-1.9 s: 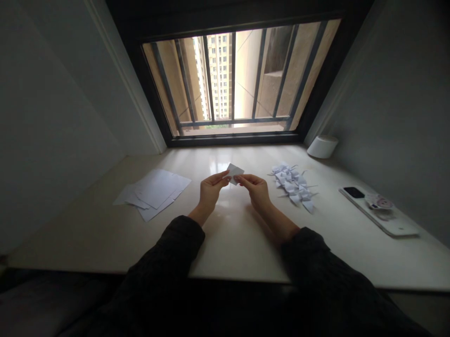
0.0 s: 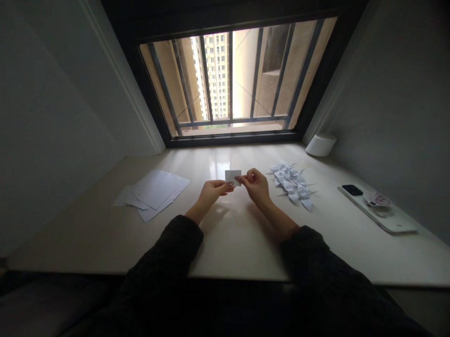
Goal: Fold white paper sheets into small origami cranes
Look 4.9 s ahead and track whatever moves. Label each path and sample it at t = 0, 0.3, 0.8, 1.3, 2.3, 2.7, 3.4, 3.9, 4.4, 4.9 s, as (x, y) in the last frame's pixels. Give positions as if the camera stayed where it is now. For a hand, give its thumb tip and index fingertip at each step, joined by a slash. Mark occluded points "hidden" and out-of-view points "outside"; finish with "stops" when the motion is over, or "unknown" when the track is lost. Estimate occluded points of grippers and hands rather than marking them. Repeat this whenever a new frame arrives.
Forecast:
left hand: (233, 182)/(233, 185) (233, 181)/(232, 185) (232, 181)/(232, 184) (232, 180)/(233, 184) (225, 181)/(225, 177) (230, 181)/(227, 170) (228, 179)/(227, 174) stops
right hand: (236, 178)/(249, 182) (235, 182)/(245, 178) (237, 179)/(245, 179) (235, 179)/(235, 175) (233, 183)/(233, 171) (236, 179)/(234, 176) (236, 180)/(236, 177) stops

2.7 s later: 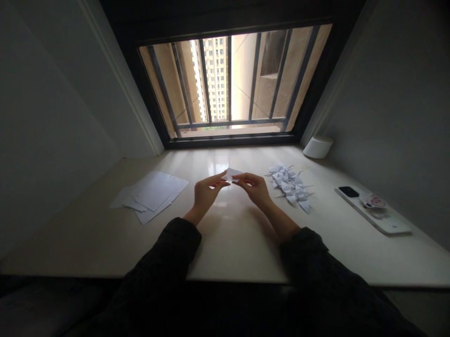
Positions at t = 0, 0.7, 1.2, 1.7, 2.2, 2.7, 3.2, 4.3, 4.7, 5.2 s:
right hand: (235, 181)/(233, 178) (234, 182)/(234, 179) (236, 179)/(235, 177) (234, 180)/(234, 178) (234, 179)/(236, 175) (235, 178)/(237, 175) (235, 178)/(238, 176) (234, 178)/(237, 176) (234, 178)/(237, 176) (236, 178)/(244, 177)

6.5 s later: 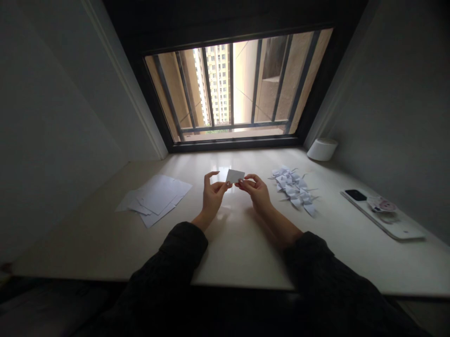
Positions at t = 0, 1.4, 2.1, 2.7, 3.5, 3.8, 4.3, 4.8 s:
left hand: (230, 183)/(220, 174) (231, 186)/(233, 176) (233, 186)/(232, 176) (230, 183)/(228, 177) (228, 182)/(228, 179) (228, 181)/(227, 180) (227, 181)/(224, 180) (231, 183)/(218, 178)
right hand: (241, 181)/(245, 179) (239, 181)/(234, 179) stops

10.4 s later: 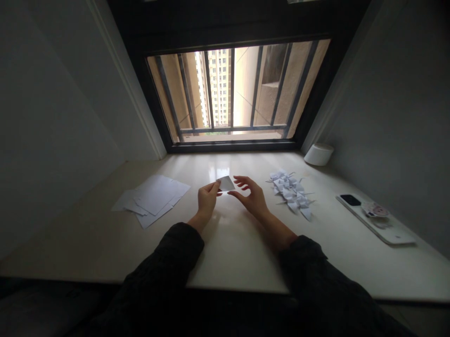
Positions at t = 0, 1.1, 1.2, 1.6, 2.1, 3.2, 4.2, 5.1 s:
folded white origami paper: (226, 183) (227, 184) (227, 184) (232, 190) (229, 190) (227, 190) (223, 190) (224, 193)
left hand: (221, 180)/(224, 182) (230, 188)/(227, 177) (230, 188)/(228, 178) (235, 194)/(235, 186) (232, 195)/(233, 186) (232, 193)/(231, 184) (230, 194)/(228, 188) (230, 191)/(231, 187)
right hand: (230, 192)/(233, 179) (234, 188)/(233, 188) (236, 186)/(235, 186) (238, 190)/(234, 183) (238, 188)/(235, 185) (239, 187)/(242, 189) (234, 195)/(231, 184) (236, 192)/(231, 190)

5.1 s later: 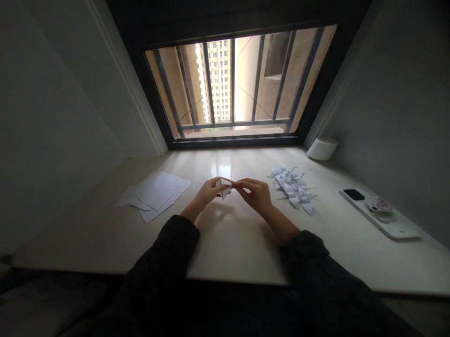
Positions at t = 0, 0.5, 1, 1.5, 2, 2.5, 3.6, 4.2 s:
folded white origami paper: (224, 188) (230, 186) (229, 183) (230, 183) (230, 184) (233, 183) stops
left hand: (231, 186)/(231, 182) (231, 186)/(230, 177) (228, 182)/(229, 175) (230, 185)/(231, 174) (230, 188)/(233, 173) (233, 189)/(232, 172) (238, 193)/(237, 181) (232, 183)/(233, 181)
right hand: (237, 187)/(231, 186) (238, 185)/(233, 183) (236, 183)/(235, 172) (233, 186)/(232, 178) (234, 185)/(234, 178) (236, 183)/(235, 178) (236, 182)/(236, 178) (237, 183)/(235, 174)

